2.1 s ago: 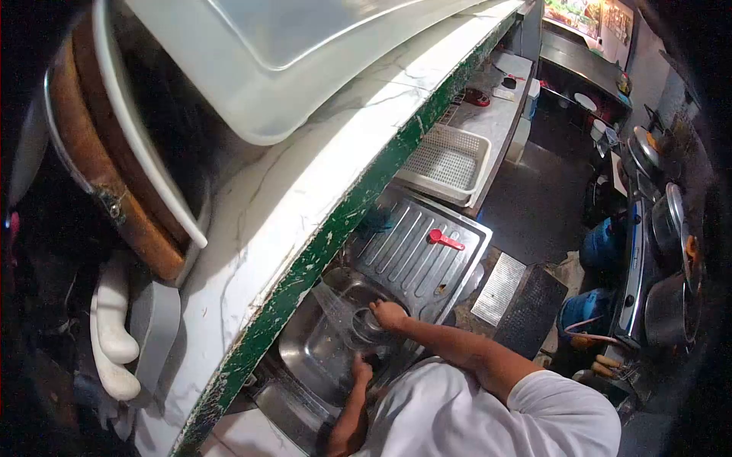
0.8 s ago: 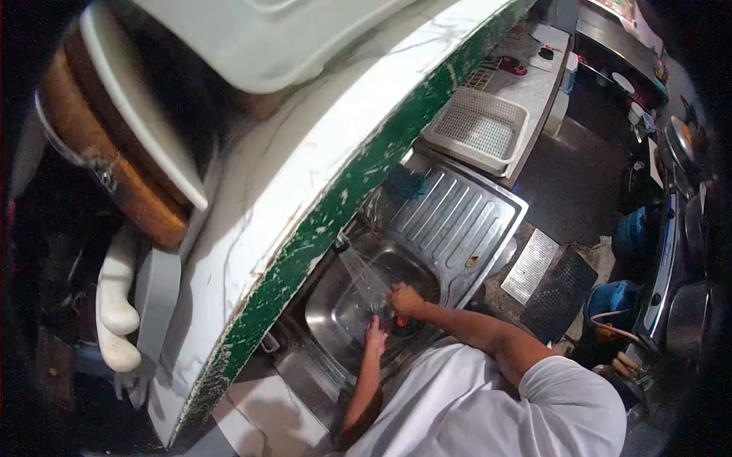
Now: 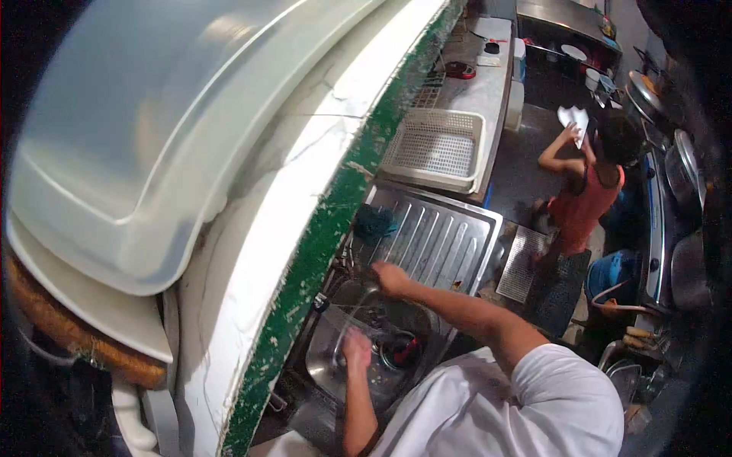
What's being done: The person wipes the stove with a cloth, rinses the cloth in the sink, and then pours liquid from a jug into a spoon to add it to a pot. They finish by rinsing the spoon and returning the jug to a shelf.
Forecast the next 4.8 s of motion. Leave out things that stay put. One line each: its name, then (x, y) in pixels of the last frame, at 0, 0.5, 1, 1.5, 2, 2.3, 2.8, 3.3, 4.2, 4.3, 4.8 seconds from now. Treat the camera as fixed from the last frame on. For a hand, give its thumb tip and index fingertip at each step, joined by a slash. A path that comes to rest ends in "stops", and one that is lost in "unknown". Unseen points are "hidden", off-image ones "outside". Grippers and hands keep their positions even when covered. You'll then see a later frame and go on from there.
teal cloth: (374, 223) (393, 242) (433, 273) (408, 230) stops
metal measuring spoon: hidden hidden hidden hidden hidden hidden hidden (498, 42) (498, 42) (499, 42) (520, 53)
left hand: (349, 327)/(356, 331) (351, 319)/(356, 319) (353, 246)/(365, 246) (330, 236)/(339, 235) (392, 267)/(374, 253) (506, 251)/(506, 236) (563, 202)/(556, 191) (519, 157)/(521, 159) (536, 113)/(534, 121) (538, 115)/(536, 123) (536, 137)/(532, 145)
right hand: (373, 273)/(375, 269) (388, 258)/(379, 248) (453, 287)/(452, 280) (417, 237)/(422, 222) (566, 321)/(572, 313) (566, 256)/(569, 228) (601, 225)/(601, 219) (590, 168)/(590, 175) (506, 28)/(504, 29) (505, 29)/(504, 30) (530, 48)/(530, 49)

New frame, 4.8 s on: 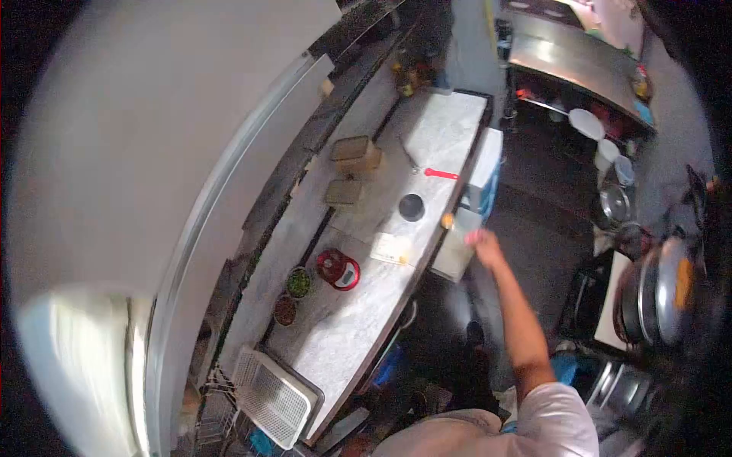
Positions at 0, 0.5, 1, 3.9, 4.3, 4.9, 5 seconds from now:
metal measuring spoon: (456, 226) outside hidden outside outside outside outside
left hand: (372, 431)/(372, 427) (379, 437)/(381, 435) outside unknown
right hand: (469, 236)/(468, 238) outside unknown

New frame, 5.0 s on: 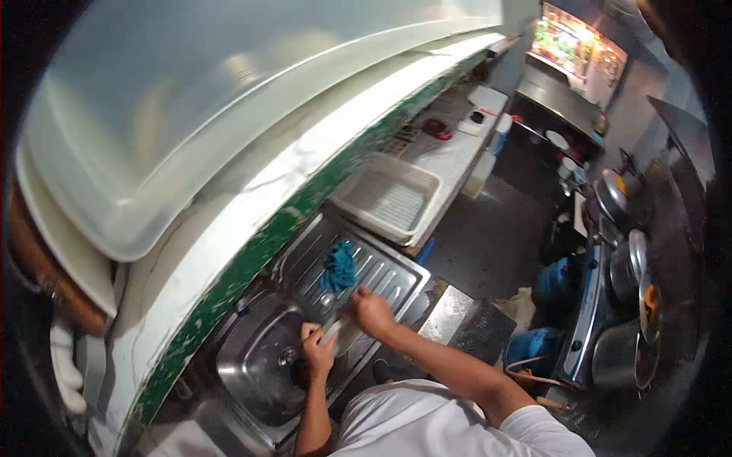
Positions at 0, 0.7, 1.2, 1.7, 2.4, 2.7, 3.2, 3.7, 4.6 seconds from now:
metal measuring spoon: (347, 292) (359, 289) (353, 289) (355, 270) (376, 265) (377, 265) (382, 269) (436, 333) (491, 393)
plastic soy sauce jug with red label: (339, 331) (349, 329) (342, 338) (347, 332) (353, 324) (347, 322) (357, 318) (365, 313) (358, 305)
white jug cap: (357, 315) (356, 307) (357, 307) (359, 308) (367, 300) (365, 301) (362, 297) hidden hidden
left hand: (337, 333)/(322, 337) (356, 317)/(357, 295) (357, 314)/(356, 306) (361, 314)/(364, 297) (374, 304)/(369, 291) (372, 301)/(364, 290) (378, 304)/(351, 292) (366, 305)/(366, 295) (362, 296)/(360, 284)
right hand: (355, 304)/(357, 300) (363, 292)/(366, 291) (361, 297)/(362, 297) (357, 284)/(353, 288) (376, 276)/(371, 282) (375, 275)/(370, 279) (380, 280)/(374, 283) (445, 331)/(442, 334) (488, 398)/(485, 403)

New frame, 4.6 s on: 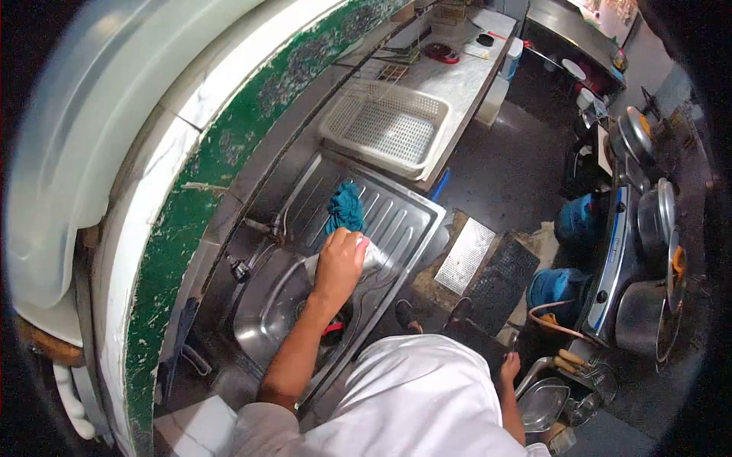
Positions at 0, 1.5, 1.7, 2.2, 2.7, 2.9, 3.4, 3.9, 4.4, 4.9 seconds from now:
metal measuring spoon: (514, 343) (544, 321) (577, 323) (666, 373) hidden hidden hidden hidden hidden (691, 347)
plastic soy sauce jug with red label: (359, 259) (378, 263) (435, 263) (642, 317) (687, 341) stops
left hand: (363, 248)/(359, 235) (355, 262)/(350, 250) (414, 256)/(407, 245) (649, 303)/(646, 296) (696, 332)/(694, 319) unknown
right hand: (511, 349)/(508, 354) (547, 334)/(543, 333) (582, 339)/(578, 335) (663, 391)/(664, 383) unknown

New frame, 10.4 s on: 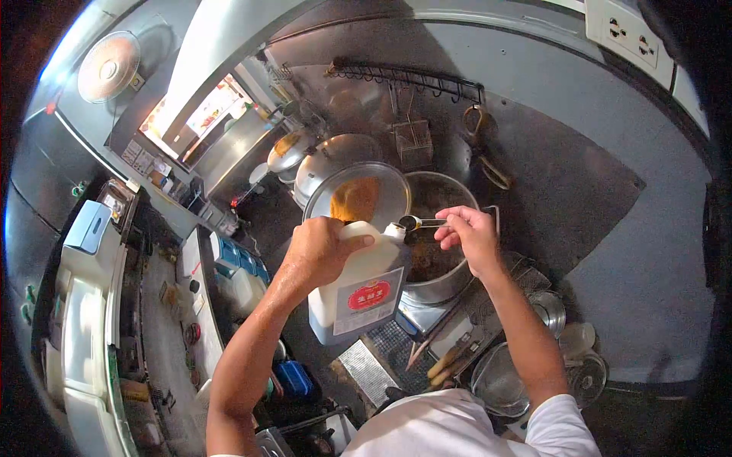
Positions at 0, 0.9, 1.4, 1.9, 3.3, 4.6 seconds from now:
plastic soy sauce jug with red label: (358, 283) (358, 284) (358, 285) (359, 284) hidden outside

